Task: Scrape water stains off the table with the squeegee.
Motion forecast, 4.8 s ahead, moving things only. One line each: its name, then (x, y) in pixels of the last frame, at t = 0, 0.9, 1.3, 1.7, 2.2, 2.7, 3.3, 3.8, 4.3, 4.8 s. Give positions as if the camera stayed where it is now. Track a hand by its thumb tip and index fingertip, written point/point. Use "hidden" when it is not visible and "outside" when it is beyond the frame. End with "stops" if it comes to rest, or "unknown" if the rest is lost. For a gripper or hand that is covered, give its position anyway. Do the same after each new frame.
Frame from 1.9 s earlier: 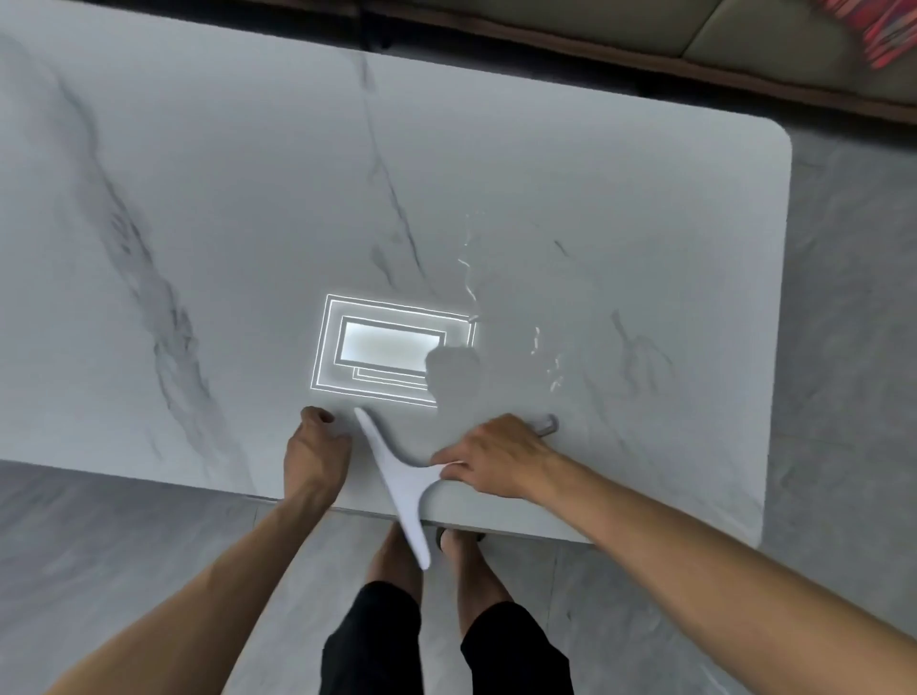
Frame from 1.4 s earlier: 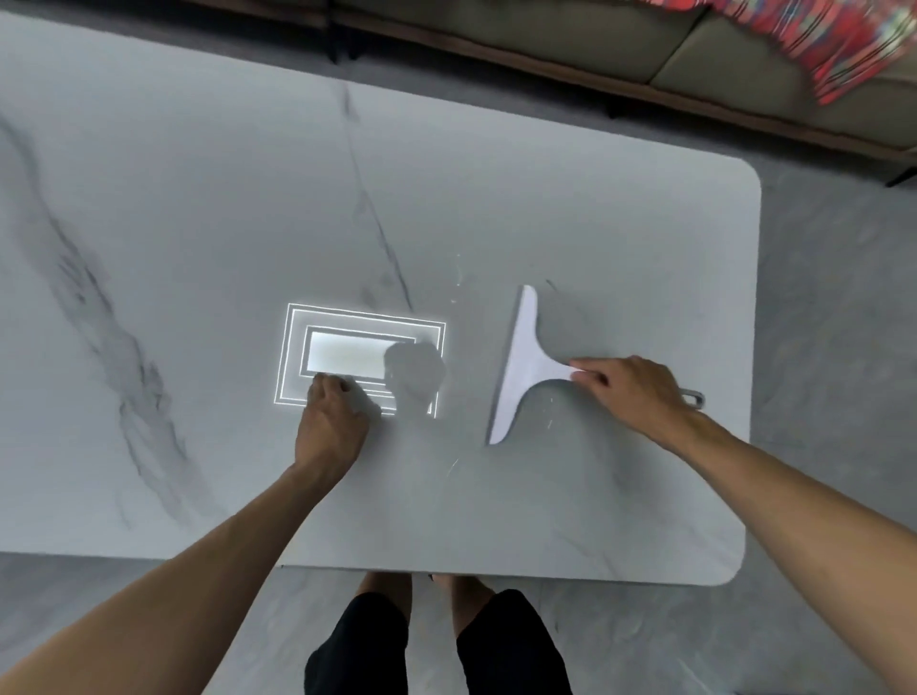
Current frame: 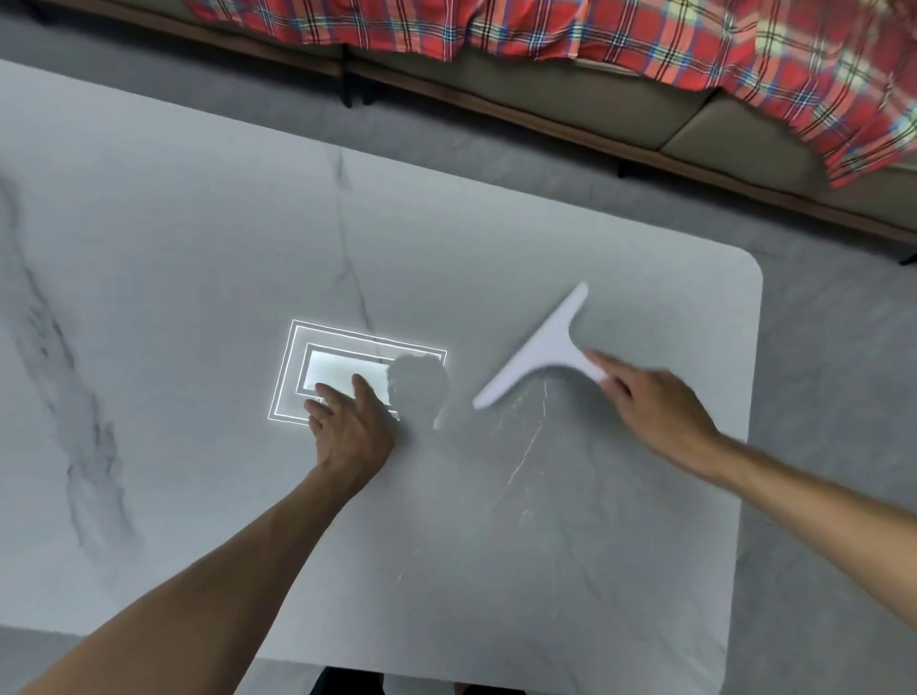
white squeegee: (576, 358) (663, 378) (665, 276) (648, 434) (573, 359) (583, 536) (315, 681) (578, 599) outside (669, 622)
left hand: (373, 419)/(352, 375) (449, 424)/(431, 366) (454, 418)/(434, 369) (458, 416)/(438, 367) (360, 502)/(354, 464) (336, 624)/(340, 582) (271, 678)/(256, 638) (397, 661)/(389, 608) (422, 677)/(413, 630) (487, 681)/(474, 630)
right hand: (607, 375)/(589, 346) (687, 387)/(671, 355) (674, 295)/(656, 291) (665, 458)/(658, 427) (581, 379)/(569, 365) (604, 553)/(587, 518) (342, 685)/(316, 660) (609, 610)/(583, 585) outside/(518, 682) (694, 619)/(670, 597)

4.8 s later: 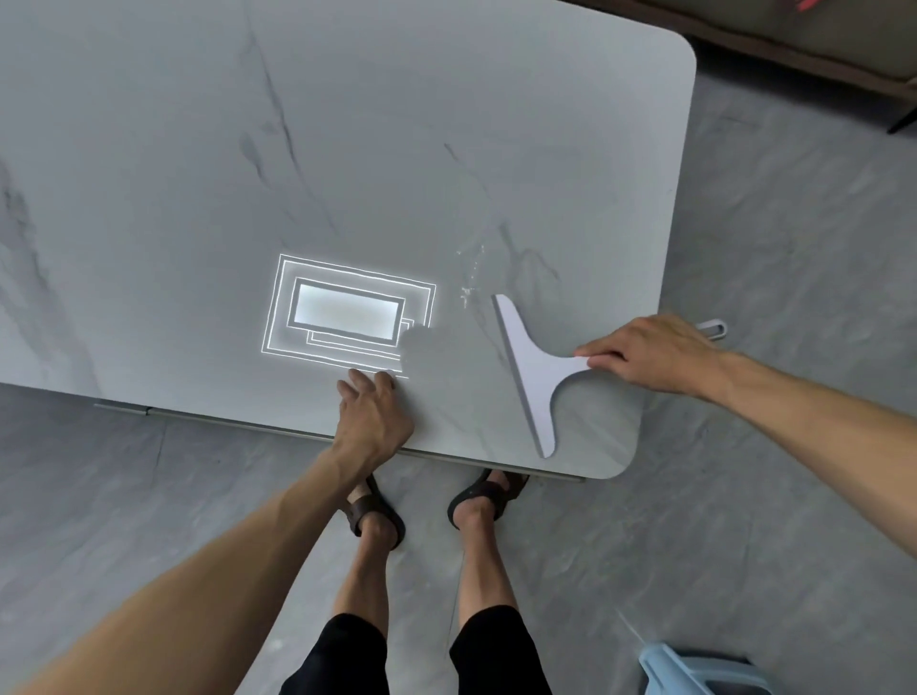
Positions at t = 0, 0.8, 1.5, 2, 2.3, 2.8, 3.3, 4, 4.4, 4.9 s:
white squeegee: (567, 367) (449, 334) (425, 363) (546, 206) (632, 142) (619, 121) (679, 65) (621, 213) (554, 126) (583, 229)
left hand: (389, 420)/(383, 388) (351, 366)/(340, 352) (343, 345)/(324, 323) (394, 221)/(384, 204) (467, 230)/(440, 189) (475, 226)/(447, 187) (466, 222)/(439, 181) (456, 240)/(442, 201) (412, 290)/(407, 251) (460, 324)/(442, 299)
right hand: (588, 356)/(572, 348) (470, 326)/(455, 320) (442, 351)/(427, 347) (570, 198)/(558, 195) (658, 135)/(643, 143) (627, 150)/(629, 118) (688, 74)/(671, 70) (631, 222)/(612, 220) (565, 139)/(563, 117) (612, 227)/(590, 211)

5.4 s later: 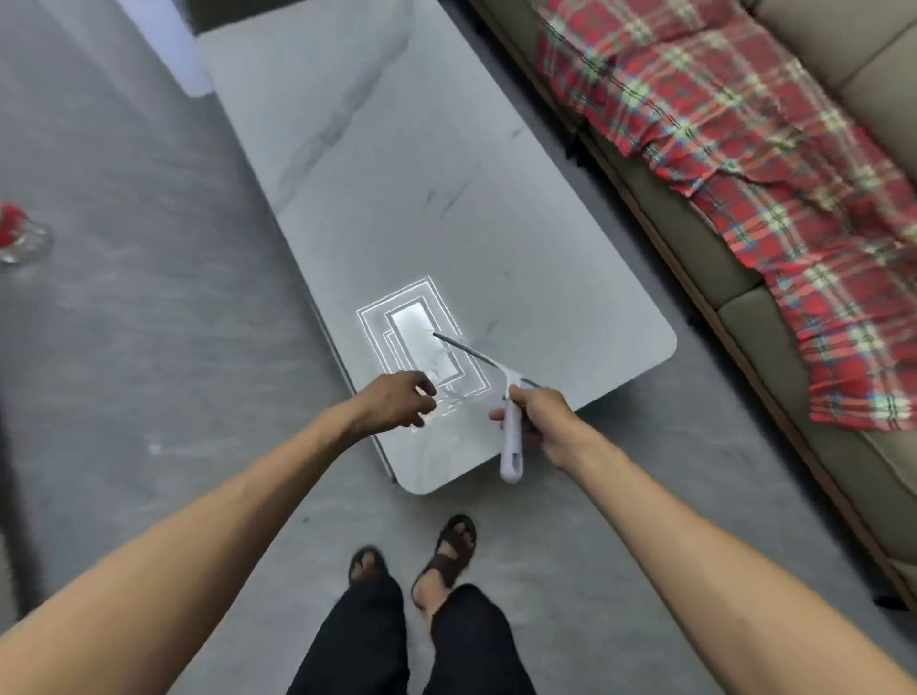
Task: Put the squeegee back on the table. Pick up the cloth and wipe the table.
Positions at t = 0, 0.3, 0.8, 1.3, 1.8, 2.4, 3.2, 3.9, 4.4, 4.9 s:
white squeegee: (513, 390) (423, 440) outside outside outside outside outside stops
left hand: (429, 404)/(433, 398) (366, 521)/(368, 522) outside outside outside outside outside outside outside outside
right hand: (512, 390)/(505, 397) (409, 454)/(406, 457) outside outside outside outside outside outside outside outside

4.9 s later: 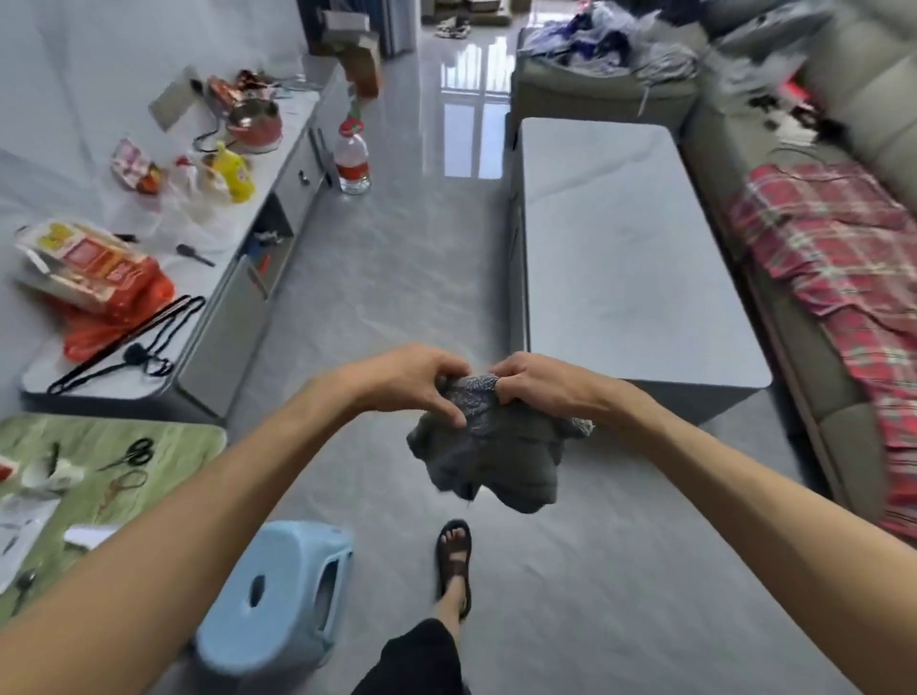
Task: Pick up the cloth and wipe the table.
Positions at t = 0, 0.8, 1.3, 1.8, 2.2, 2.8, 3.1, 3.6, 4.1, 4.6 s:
gray frayed cloth: (494, 444) (648, 329) (718, 308) (695, 328) (602, 299) (582, 332) (682, 331) (691, 345) (557, 339) (603, 359)
left hand: (468, 419)/(465, 394) (646, 242)/(651, 240) (619, 275)/(613, 281) (554, 308)/(533, 303) (533, 303)/(534, 305) (552, 309)/(530, 308) (556, 310)/(536, 309) (532, 308)/(529, 317) (525, 323)/(525, 333) (573, 337)/(555, 331)
right hand: (507, 391)/(500, 403) (671, 276)/(659, 288) (709, 287)/(707, 303) (664, 306)/(669, 313) (582, 292)/(581, 285) (591, 336)/(576, 327) (668, 330)/(668, 317) (658, 314)/(677, 316) (550, 350)/(540, 335) (624, 364)/(606, 352)

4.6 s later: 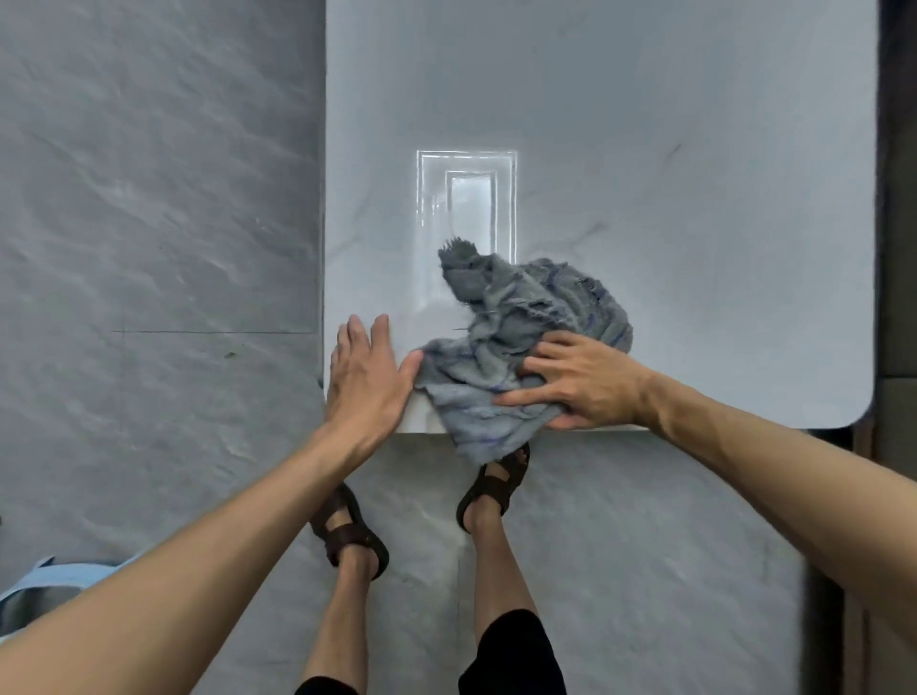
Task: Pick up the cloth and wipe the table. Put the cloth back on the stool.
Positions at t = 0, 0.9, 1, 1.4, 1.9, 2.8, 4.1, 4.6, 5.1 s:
gray frayed cloth: (516, 340) (579, 335) (591, 342) (789, 305) (471, 288) (374, 353) outside outside outside
left hand: (417, 346)/(382, 315) (440, 339)/(412, 328) (439, 344)/(412, 330) (412, 351)/(398, 318) (357, 330)/(334, 294) (246, 424)/(252, 407) outside outside outside
right hand: (539, 413)/(503, 378) (520, 393)/(524, 331) (572, 412)/(555, 352) (739, 297)/(774, 287) (440, 363)/(423, 310) (306, 404)/(326, 349) outside outside outside

